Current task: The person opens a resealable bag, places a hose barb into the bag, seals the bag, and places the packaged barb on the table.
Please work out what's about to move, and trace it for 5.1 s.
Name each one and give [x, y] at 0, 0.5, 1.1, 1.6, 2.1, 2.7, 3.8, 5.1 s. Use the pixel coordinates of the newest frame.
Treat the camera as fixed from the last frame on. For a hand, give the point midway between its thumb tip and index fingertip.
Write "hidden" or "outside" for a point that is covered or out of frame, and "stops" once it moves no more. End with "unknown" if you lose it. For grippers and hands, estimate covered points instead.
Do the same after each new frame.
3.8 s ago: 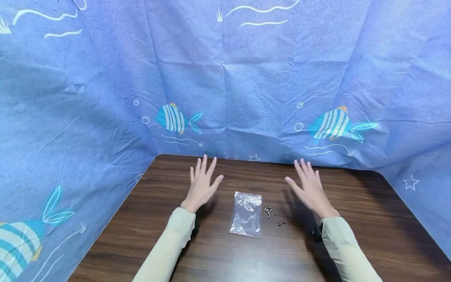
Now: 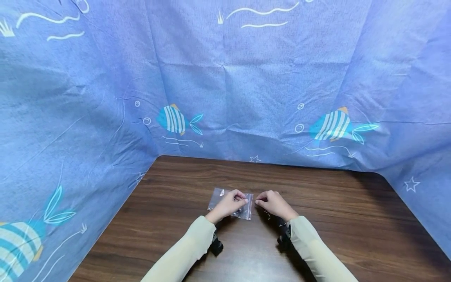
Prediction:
clear resealable plastic bag: [233, 204] [232, 203] [231, 203] [230, 203] [230, 202] [231, 202] [240, 204] [241, 207]
left hand: [246, 202] [246, 204] [248, 205] [246, 207] [245, 207] [245, 206] [238, 202] [235, 205]
right hand: [257, 204] [253, 205] [249, 204] [247, 205] [248, 204] [249, 204] [256, 205] [260, 205]

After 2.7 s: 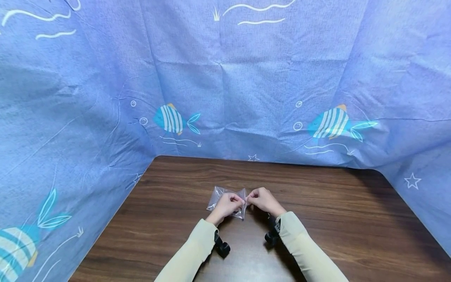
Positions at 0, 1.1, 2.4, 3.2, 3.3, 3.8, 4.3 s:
clear resealable plastic bag: [229, 202] [239, 203] stops
left hand: [244, 205] [237, 201] [234, 205] [246, 202] stops
right hand: [248, 203] [255, 205] [258, 204] [255, 204] [256, 204] [258, 204] [267, 207]

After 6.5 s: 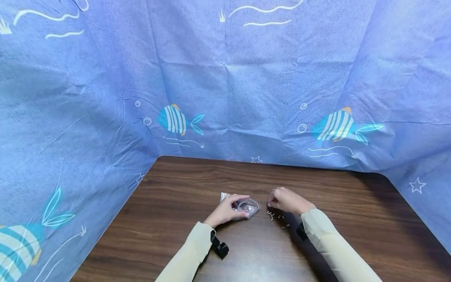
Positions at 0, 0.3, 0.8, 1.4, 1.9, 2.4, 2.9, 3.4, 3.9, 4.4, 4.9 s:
small metal hose barb: [268, 207] [264, 204] [257, 202] [250, 203] hidden hidden hidden hidden hidden hidden hidden
right hand: [271, 206] [268, 204] [259, 202] [252, 206] [253, 207] [261, 208] [268, 212] [269, 215] [269, 216] [269, 215] [268, 212]

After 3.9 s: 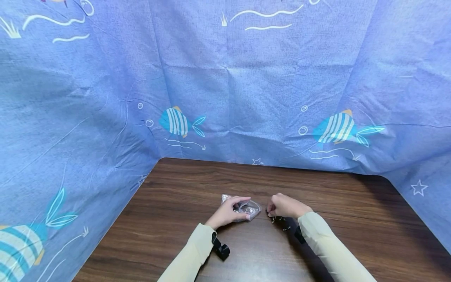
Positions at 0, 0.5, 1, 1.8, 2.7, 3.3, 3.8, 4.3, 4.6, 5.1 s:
small metal hose barb: [268, 214] [267, 213] [266, 211] [259, 204] [252, 204] hidden hidden hidden hidden hidden
right hand: [270, 217] [271, 217] [269, 214] [262, 206] [254, 208] [255, 207] [266, 210] [272, 214] stops

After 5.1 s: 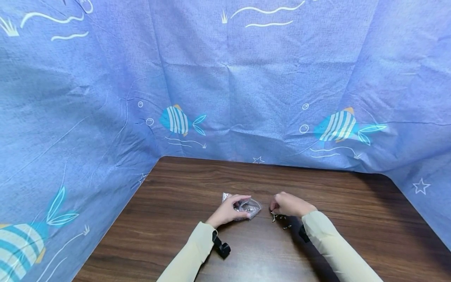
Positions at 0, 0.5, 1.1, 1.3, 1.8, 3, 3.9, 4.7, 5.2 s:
small metal hose barb: [271, 212] [271, 212] [271, 212] [271, 210] [268, 207] [259, 200] [254, 202] hidden hidden
right hand: [274, 214] [274, 214] [274, 213] [275, 212] [272, 209] [260, 205] [256, 207] [266, 210] [273, 214]

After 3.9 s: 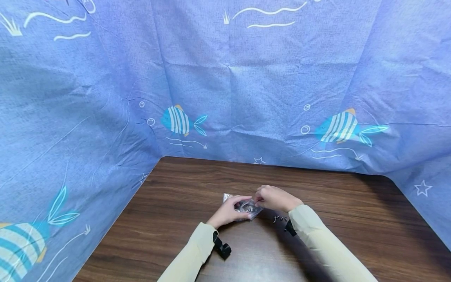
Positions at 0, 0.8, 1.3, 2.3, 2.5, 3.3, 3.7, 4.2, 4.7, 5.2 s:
small metal hose barb: [276, 217] [276, 217] [276, 217] [275, 215] [275, 215] [275, 214] [274, 214] [274, 209] [267, 205] [260, 201]
right hand: [257, 207] [267, 210] [274, 215] [278, 218] [278, 218] [279, 217] [278, 216] [277, 211] [270, 206] [261, 204]

